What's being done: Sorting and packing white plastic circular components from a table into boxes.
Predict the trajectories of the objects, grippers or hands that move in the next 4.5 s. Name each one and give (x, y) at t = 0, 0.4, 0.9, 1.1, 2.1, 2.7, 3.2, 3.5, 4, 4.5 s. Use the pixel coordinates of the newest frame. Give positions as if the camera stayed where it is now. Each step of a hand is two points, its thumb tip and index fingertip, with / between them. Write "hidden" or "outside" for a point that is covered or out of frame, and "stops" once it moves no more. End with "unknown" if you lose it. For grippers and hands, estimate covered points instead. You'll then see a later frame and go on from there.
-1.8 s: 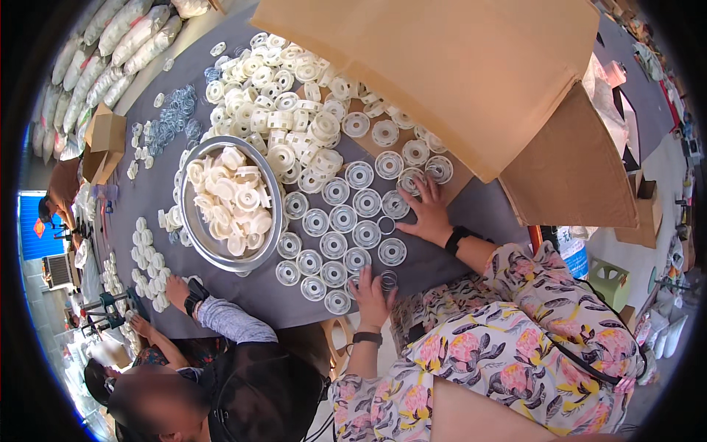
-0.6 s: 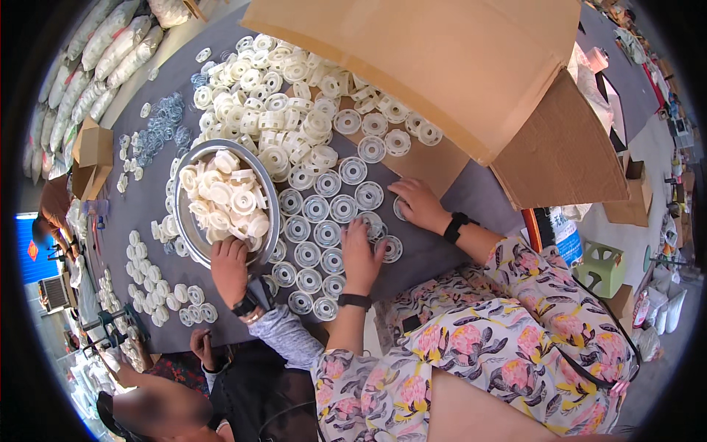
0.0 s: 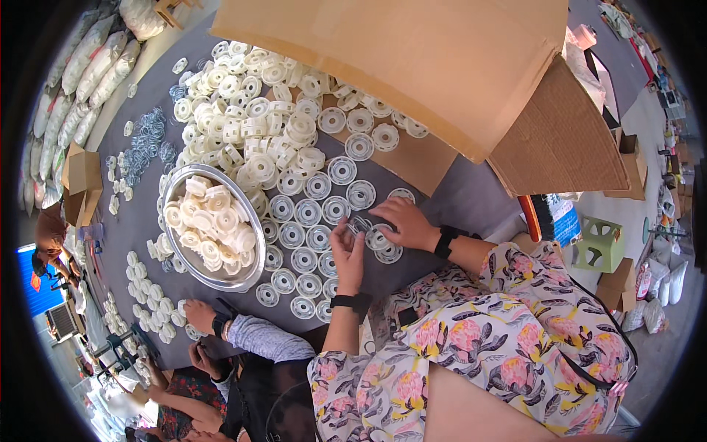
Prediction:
metal coil spring: (358, 225) (362, 223) (358, 244) (352, 232) hidden hidden hidden hidden hidden hidden
white slotted plastic disc: (379, 236) (379, 236) (383, 232) (371, 221) (380, 226) (378, 228) (375, 231) stops
white slotted plastic disc: (386, 137) (386, 137) (386, 137) (386, 137) (387, 148) (393, 183) (411, 224) (417, 239) stops
white slotted plastic disc: (360, 122) (360, 122) (360, 122) (360, 122) (368, 171) (372, 198) (403, 230) (385, 253) (377, 262) (377, 262)
white slotted plastic disc: (359, 147) (359, 147) (359, 147) (359, 147) (359, 147) (359, 147) (359, 147) (359, 147) (359, 147) (362, 164)
left hand: (359, 235)/(347, 222) (363, 230)/(355, 219) (367, 243)/(362, 243) (364, 235)/(354, 232) (390, 228)/(374, 211) (385, 201)/(367, 183) (415, 238)/(402, 215) (423, 250)/(412, 227) (353, 245)/(337, 234) (417, 248)/(399, 225)
right hand: (383, 230)/(373, 212) (383, 238)/(374, 223) (394, 241)/(393, 234) (385, 229)/(383, 221) (380, 168)/(371, 144) (406, 167)/(386, 174) (419, 207)/(406, 220) (432, 223)/(433, 215) (377, 220)/(360, 201) (366, 189)/(352, 164)

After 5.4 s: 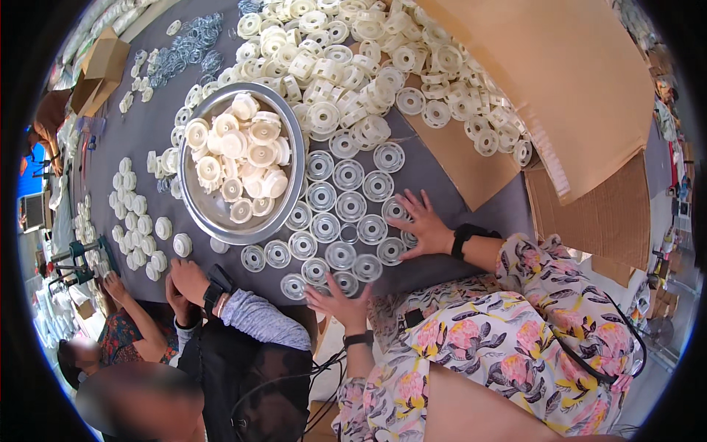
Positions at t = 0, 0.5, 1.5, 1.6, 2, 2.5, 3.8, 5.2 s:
white slotted plastic disc: (411, 235) (386, 231) hidden hidden hidden hidden hidden hidden
white slotted plastic disc: (389, 157) (389, 157) (389, 157) (389, 157) (403, 153) (375, 132) (410, 151) (410, 151)
left hand: (370, 285)/(327, 273) (329, 266)/(303, 257) (417, 232)/(414, 225) (416, 233)/(414, 227) (404, 230)/(403, 204) (284, 174)/(263, 157) (416, 258)/(417, 249) (319, 168)/(305, 162)
right hand: (403, 258)/(387, 220) (389, 227)/(380, 197) (425, 213)/(420, 202) (431, 213)/(427, 201) (404, 168)/(403, 144) (384, 138)/(384, 128) (448, 191)/(439, 196) (446, 192)/(438, 196)

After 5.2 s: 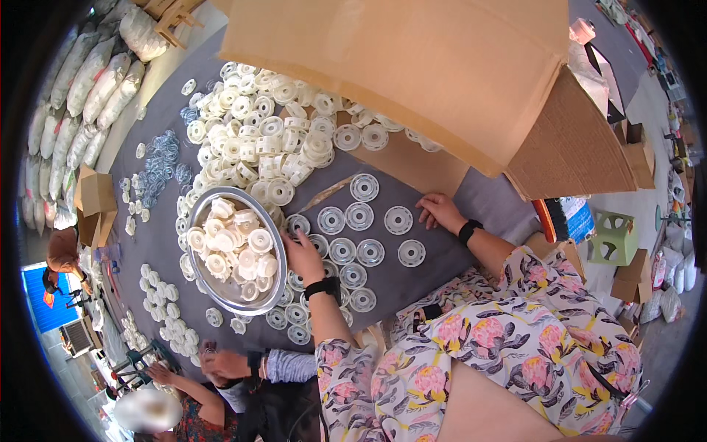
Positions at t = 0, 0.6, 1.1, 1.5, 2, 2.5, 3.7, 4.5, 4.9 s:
white plastic cap: (260, 240) (262, 246) (324, 221) (330, 219) stops
white plastic cap: hidden hidden hidden hidden hidden (269, 258) (361, 212) stops
white plastic cap: hidden hidden hidden hidden hidden hidden hidden (343, 196) (401, 197)
left hand: (299, 230)/(287, 229) (269, 252)/(253, 248) (339, 218)/(312, 207) (333, 230)/(319, 211) (332, 236)/(321, 223) (267, 261)/(260, 262) (275, 242)/(263, 235) (291, 227)/(280, 220) (260, 224)/(242, 207)
right hand: (423, 201)/(419, 207) (424, 202)/(419, 208) (423, 202)/(418, 207) (423, 202)/(418, 208) (423, 202)/(419, 207) (422, 201)/(417, 207) (367, 226)/(360, 201) (348, 207)/(341, 189) (401, 183)/(395, 185)

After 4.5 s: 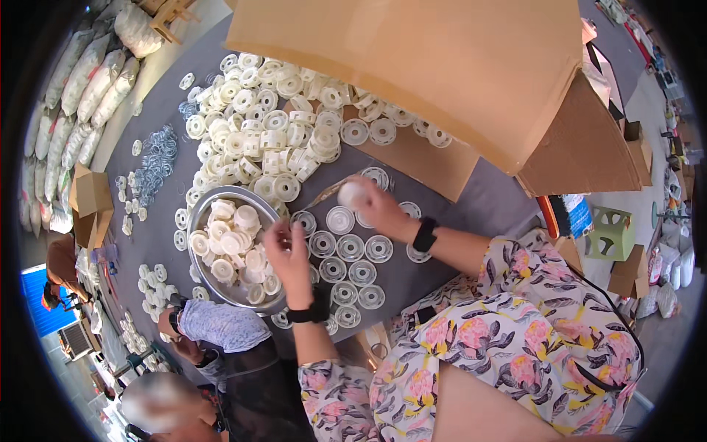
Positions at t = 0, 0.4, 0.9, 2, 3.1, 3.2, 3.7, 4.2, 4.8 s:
white plastic cap: (351, 194) (406, 194) (379, 175) (369, 174) (374, 181) stops
white plastic cap: hidden (249, 214) (250, 215) (248, 217) (350, 244) (349, 237) (354, 235) (348, 234) (348, 234)
left hand: (298, 226)/(286, 219) (263, 222)/(244, 205) (262, 226)/(245, 207) (258, 223)/(234, 209) (358, 256)/(337, 244) (358, 250)/(340, 238) (359, 248)/(339, 234) (282, 259)/(258, 244) (306, 259)/(278, 246)
right hand: (356, 205)/(348, 186) (406, 179)/(399, 181) (372, 175)/(374, 163) (373, 186)/(363, 166) (382, 197)/(374, 175) (377, 205)/(367, 186) (365, 217)/(354, 206) (351, 244)/(339, 233) (344, 237)/(334, 232)

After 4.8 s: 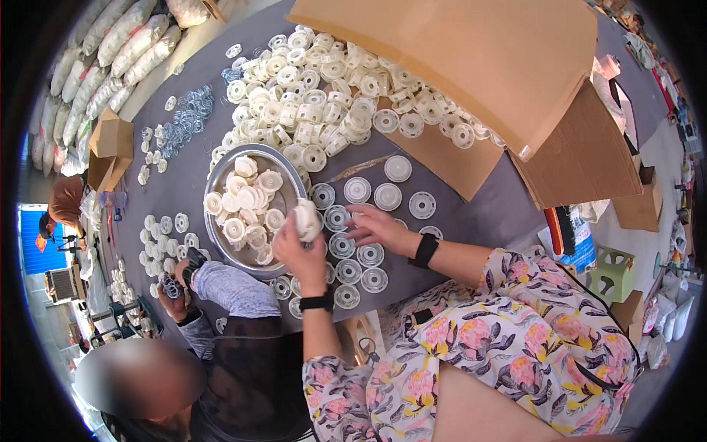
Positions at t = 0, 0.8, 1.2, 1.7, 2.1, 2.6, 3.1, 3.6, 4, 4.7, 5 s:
white plastic cap: (306, 219) (375, 246) (375, 236) (390, 239) stops
white plastic cap: (306, 219) (390, 247) (404, 239) (425, 241) (428, 263) (394, 269) (364, 255) (363, 262) stops
white plastic cap: (306, 219) (408, 244) (435, 240) (454, 241) (452, 256) (428, 276) (418, 267) (382, 290) (363, 289) (364, 297) (364, 297)
white plastic cap: (306, 219) (401, 257) (427, 252) (445, 254) (448, 266) (423, 286) (414, 275) (403, 286) (399, 279) (361, 308) (337, 296)
left hand: (316, 232)/(292, 212) (388, 258)/(379, 248) (378, 247)/(361, 234) (419, 251)/(407, 229) (428, 275)/(415, 253) (398, 274)/(384, 257) (376, 258)/(356, 245) (388, 287)/(374, 274) (375, 283)/(358, 273) (370, 302)/(346, 296) (347, 297)/(322, 289)
right hand: (357, 216)/(348, 211) (396, 219)/(372, 231) (426, 216)/(399, 226) (442, 221)/(420, 233) (429, 245)/(417, 258) (400, 264)/(392, 282) (398, 250)/(392, 270) (381, 270)/(381, 276) (381, 264)/(380, 274) (367, 286)/(366, 299) (360, 285)/(362, 293)

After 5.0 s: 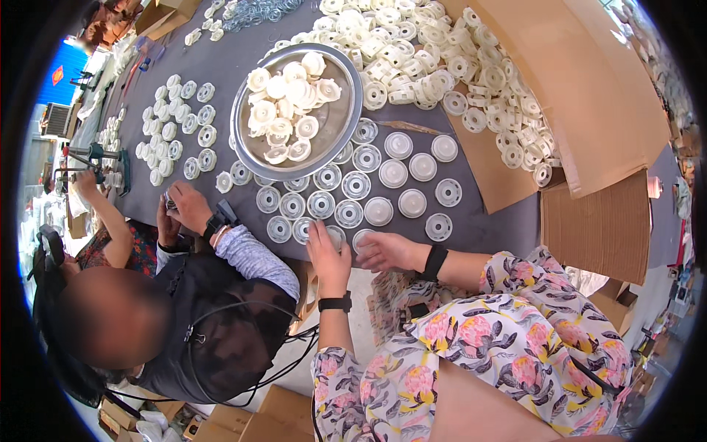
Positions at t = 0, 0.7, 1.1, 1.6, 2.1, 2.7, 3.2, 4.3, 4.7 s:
white plastic cap: hidden (280, 150) (286, 134) (288, 137) (373, 200) (365, 222) (358, 217) (312, 234) (314, 233)
white plastic cap: hidden (305, 147) (305, 151) (299, 147) (372, 199) (367, 221) (396, 227) (398, 224) (393, 222)
left hand: (342, 243)/(320, 223) (321, 183)/(305, 163) (311, 163)/(297, 153) (308, 151)/(301, 145) (377, 215)/(375, 206) (364, 218)/(361, 218) (357, 221)/(357, 204) (320, 241)/(300, 232) (319, 242)/(299, 228)
right hand: (366, 233)/(358, 247) (389, 202)/(377, 212) (395, 199)/(382, 207) (382, 200)/(370, 208) (380, 188)/(362, 196) (377, 212)/(368, 219) (381, 209)/(371, 213) (394, 197)/(380, 205) (393, 193)/(377, 205)

